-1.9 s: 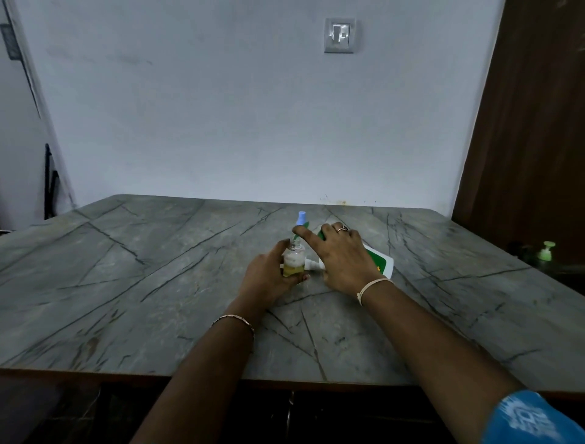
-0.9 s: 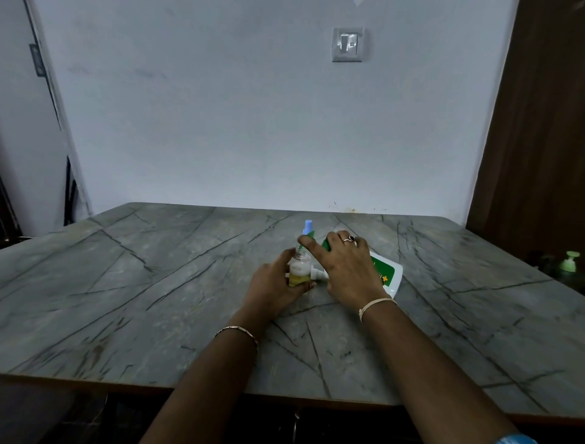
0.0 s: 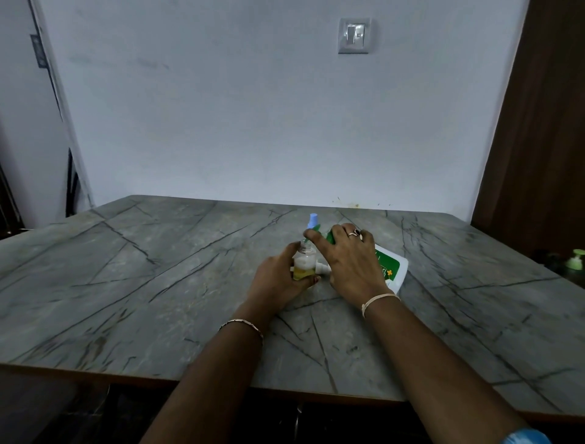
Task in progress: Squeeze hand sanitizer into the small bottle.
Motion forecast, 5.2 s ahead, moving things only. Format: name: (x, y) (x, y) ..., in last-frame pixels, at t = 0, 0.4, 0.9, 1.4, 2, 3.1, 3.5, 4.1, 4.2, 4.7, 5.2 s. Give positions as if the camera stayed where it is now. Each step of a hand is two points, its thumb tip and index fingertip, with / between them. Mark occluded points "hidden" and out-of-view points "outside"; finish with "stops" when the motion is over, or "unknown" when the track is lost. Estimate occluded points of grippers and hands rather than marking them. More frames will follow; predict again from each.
right hand: (335, 276)/(315, 231) (333, 275)/(315, 233) (328, 270)/(312, 231) (330, 273)/(314, 233) (324, 265)/(309, 225) (333, 265)/(312, 229) (331, 265)/(312, 228) (334, 267)/(312, 229) stops

